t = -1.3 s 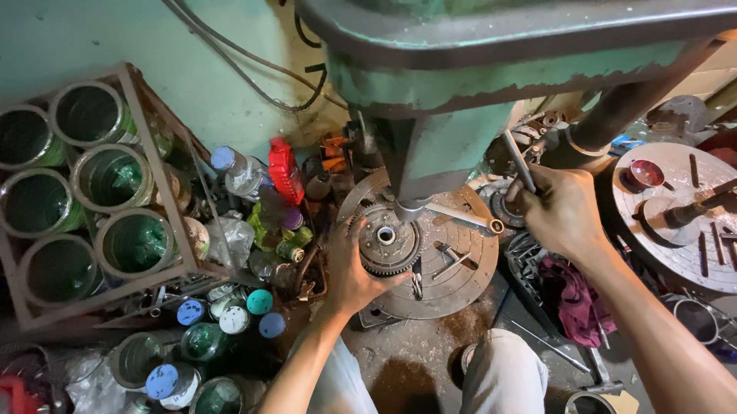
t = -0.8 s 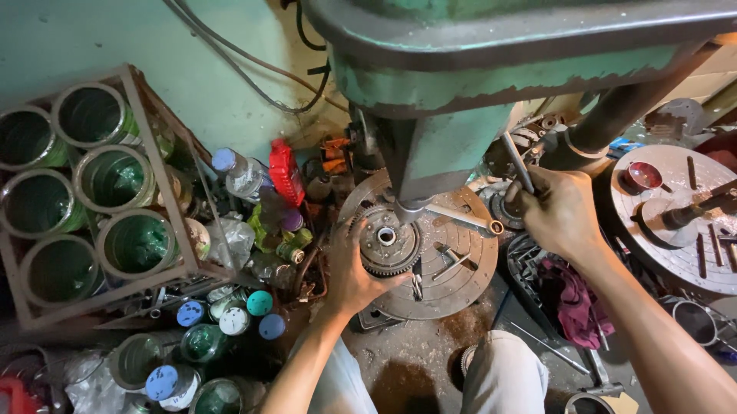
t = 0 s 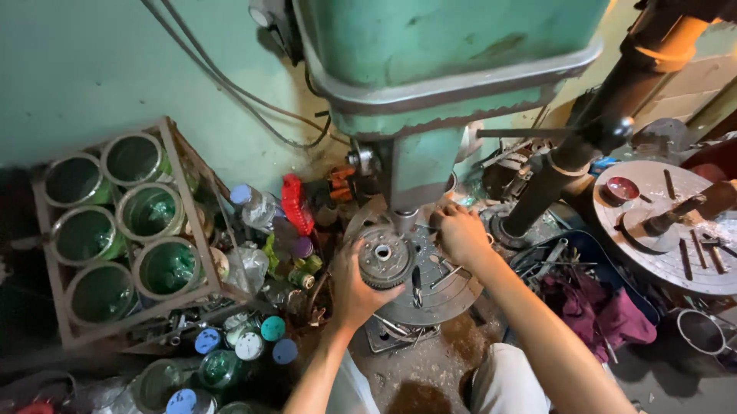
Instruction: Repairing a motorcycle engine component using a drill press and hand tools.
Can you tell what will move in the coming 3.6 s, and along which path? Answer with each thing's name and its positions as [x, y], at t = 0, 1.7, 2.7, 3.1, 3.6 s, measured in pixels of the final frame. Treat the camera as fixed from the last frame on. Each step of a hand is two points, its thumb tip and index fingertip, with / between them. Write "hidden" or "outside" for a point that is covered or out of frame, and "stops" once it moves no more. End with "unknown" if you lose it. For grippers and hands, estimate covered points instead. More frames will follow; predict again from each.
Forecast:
round metal clutch gear: [383, 258] [388, 277] [392, 302] [398, 291] [369, 313]
round slotted drill press table: [417, 260] [417, 260] [417, 260] [428, 258] [462, 216]
left hand: [406, 288]/[364, 239] [406, 303]/[365, 250] [410, 323]/[373, 265] [419, 322]/[376, 269] [394, 345]/[338, 292]
right hand: [437, 234]/[437, 218] [413, 267]/[416, 258] [367, 232]/[349, 199] [462, 318]/[448, 317] [527, 228]/[518, 243]

